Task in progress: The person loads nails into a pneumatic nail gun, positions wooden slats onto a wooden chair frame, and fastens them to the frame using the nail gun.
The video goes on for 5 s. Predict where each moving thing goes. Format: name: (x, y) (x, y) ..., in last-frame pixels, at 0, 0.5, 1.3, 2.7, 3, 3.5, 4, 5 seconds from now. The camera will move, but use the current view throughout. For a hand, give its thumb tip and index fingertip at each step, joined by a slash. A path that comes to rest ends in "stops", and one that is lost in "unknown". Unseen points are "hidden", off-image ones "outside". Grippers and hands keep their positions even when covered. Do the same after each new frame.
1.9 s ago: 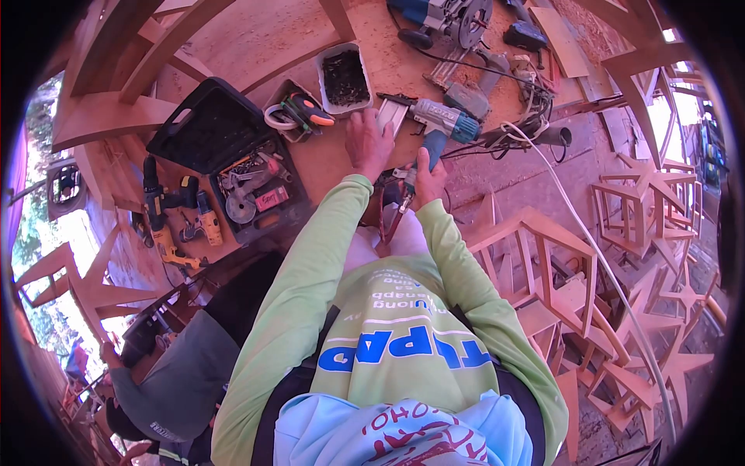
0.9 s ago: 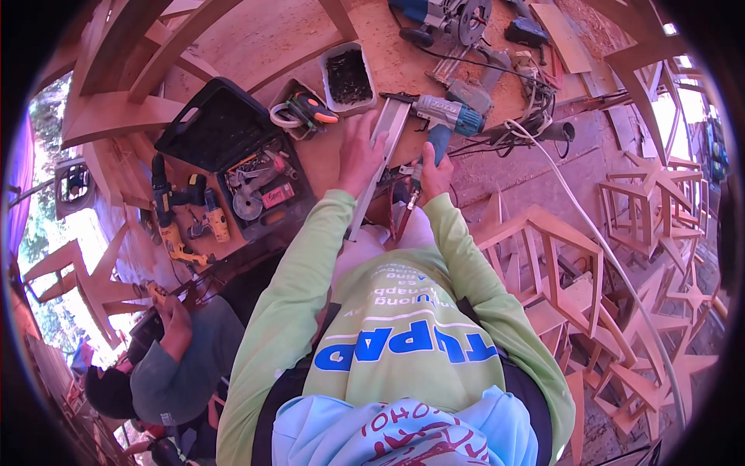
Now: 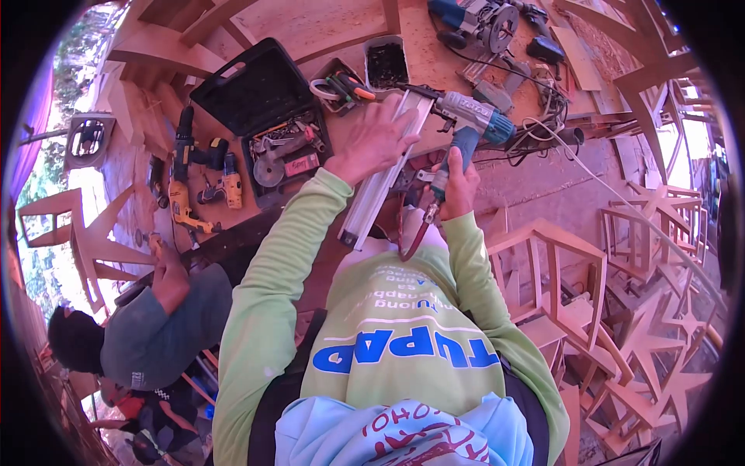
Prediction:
teal and silver pneumatic nail gun: (454, 122) (474, 141) (472, 132) (500, 191) (501, 294) (486, 360) (485, 332) (477, 336)
left hand: (411, 134)/(413, 113) (347, 197)/(351, 169) (307, 229)/(316, 174) (216, 212)/(248, 191) (449, 343)/(475, 319) (450, 388)/(476, 377) (462, 347)/(485, 341) (463, 349)/(477, 345)
right hand: (456, 148)/(447, 158) (475, 161)/(463, 168) (477, 158)/(458, 162) (485, 227)/(468, 225) (460, 327)/(468, 327) (432, 377)/(444, 384) (367, 420)/(367, 417) (333, 366)/(332, 363)

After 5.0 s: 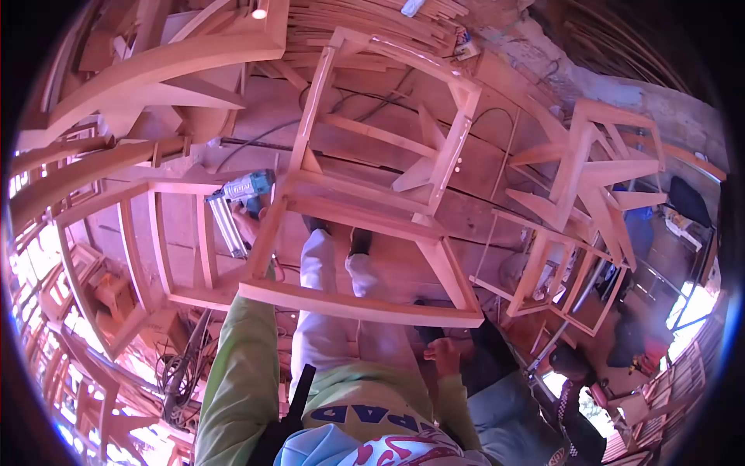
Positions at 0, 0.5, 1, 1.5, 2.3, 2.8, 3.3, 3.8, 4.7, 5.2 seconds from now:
teal and silver pneumatic nail gun: (241, 198) (241, 199) (233, 201) (234, 200) (251, 247) stops
left hand: (265, 203)/(240, 196) (268, 196)/(242, 192) (254, 212)/(230, 209) (253, 209)/(237, 203) (327, 289)/(324, 282) (333, 246)/(332, 240) (324, 182)/(311, 174) (330, 160)/(324, 153) stops
right hand: (438, 341)/(434, 344) (434, 329)/(431, 326) (432, 328)/(429, 326) (421, 328)/(419, 327) (374, 304)/(377, 288) (348, 231)/(353, 225) (368, 176)/(371, 174) (382, 165)/(384, 164) stops

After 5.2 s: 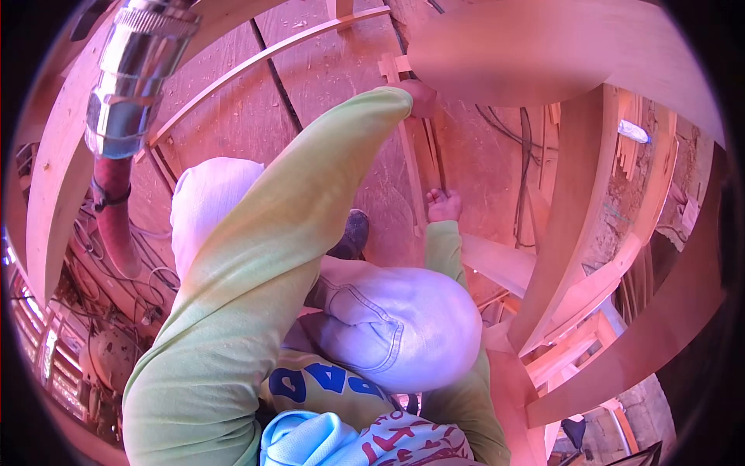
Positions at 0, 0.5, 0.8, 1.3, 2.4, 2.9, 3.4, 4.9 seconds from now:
thin wooden slat: (438, 149) (438, 149) (438, 149) (438, 149) (437, 145) (444, 162) (417, 213) hidden
left hand: (419, 117)/(414, 94) (412, 112)/(410, 104) (419, 109)/(416, 95) (422, 106)/(418, 87) (428, 97)/(434, 96) (467, 106)/(460, 102) (309, 188)/(317, 197) unknown
right hand: (451, 190)/(446, 187) (453, 192)/(448, 190) (446, 189)/(446, 188) (450, 190)/(444, 188) (454, 190)/(447, 191) (463, 198)/(454, 195) (439, 251)/(424, 244) unknown

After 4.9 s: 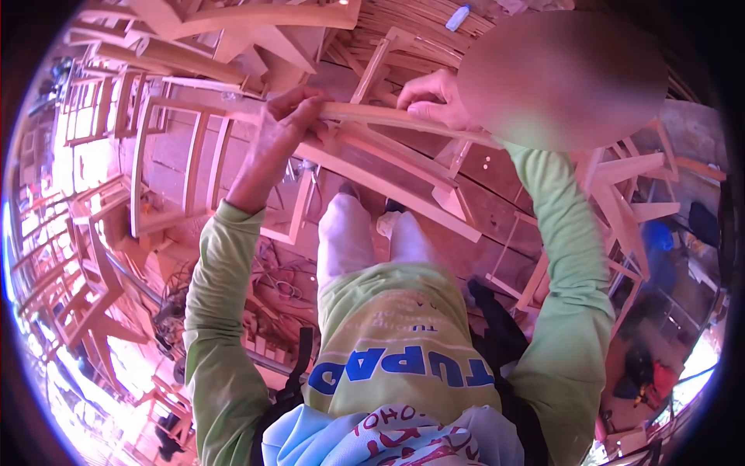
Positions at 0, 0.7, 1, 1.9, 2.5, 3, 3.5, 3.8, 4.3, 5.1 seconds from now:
thin wooden slat: (390, 118) (408, 109) (397, 115) (389, 127) (386, 138) stops
left hand: (319, 99)/(329, 103) (375, 65)/(376, 77) (382, 99)/(380, 99) (378, 113)/(382, 114) (371, 124)/(377, 128) stops
right hand: (410, 114)/(403, 109) (429, 96)/(421, 105) (419, 115)/(417, 112) (407, 128)/(405, 123) (400, 141)/(400, 137) (396, 141)/(396, 138) (395, 152)/(401, 142) (398, 155)/(401, 144) (395, 158)/(401, 144) (396, 152)/(398, 141)

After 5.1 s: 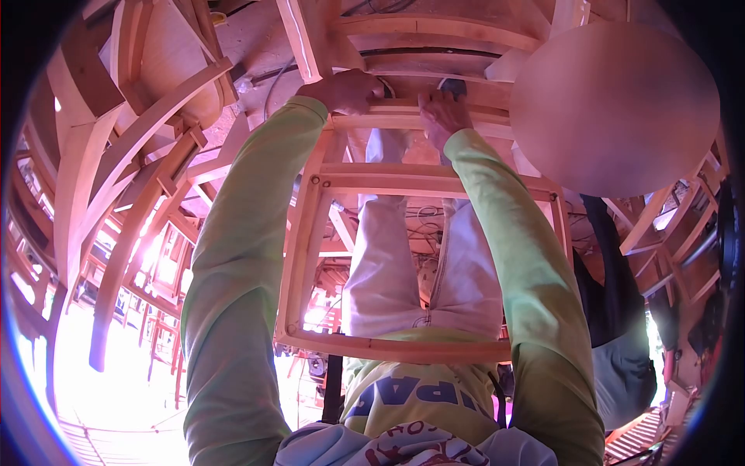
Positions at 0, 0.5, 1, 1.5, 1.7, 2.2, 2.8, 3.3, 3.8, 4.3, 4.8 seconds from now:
teal and silver pneumatic nail gun: hidden (262, 187) (273, 170) (225, 235) (189, 237) (306, 71) (363, 43) (376, 44) (381, 45) (389, 44) (382, 43)
left hand: (361, 106)/(374, 99) (251, 172)/(256, 158) (309, 182)/(285, 177) (245, 242)/(232, 237) (205, 258)/(188, 239) (311, 81)/(311, 69) (370, 46)/(360, 47) (387, 46)/(378, 50) (388, 46)/(381, 48) (391, 44)/(388, 45) (387, 49)/(381, 54)

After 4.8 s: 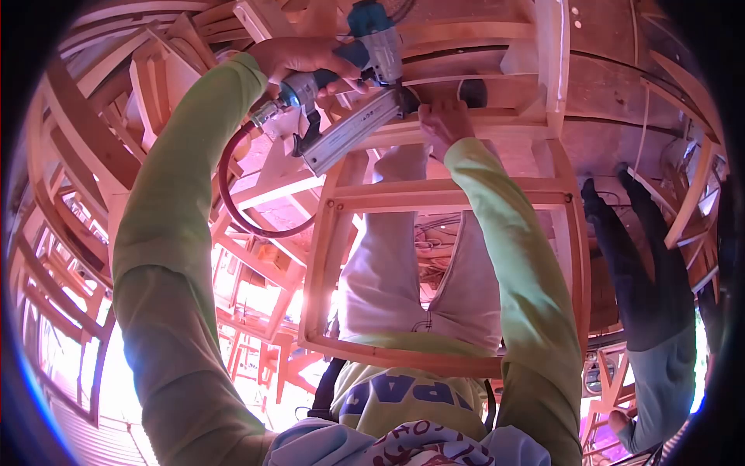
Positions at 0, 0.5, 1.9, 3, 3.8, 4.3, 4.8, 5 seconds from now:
teal and silver pneumatic nail gun: (355, 72) (353, 74) (289, 76) (412, 60) (448, 54) (454, 51) stops
thin wooden slat: (417, 119) (417, 119) (436, 117) (470, 115) stops
left hand: (360, 77)/(361, 81) (360, 77)/(361, 78) (293, 84)/(298, 72) (423, 62)/(419, 61) (457, 58)/(451, 59) (461, 55)/(452, 56) (466, 53)/(453, 59) (468, 53)/(456, 60)
right hand: (433, 130)/(431, 112) (439, 131)/(435, 112) (392, 118)/(388, 109) (517, 117)/(508, 96) stops

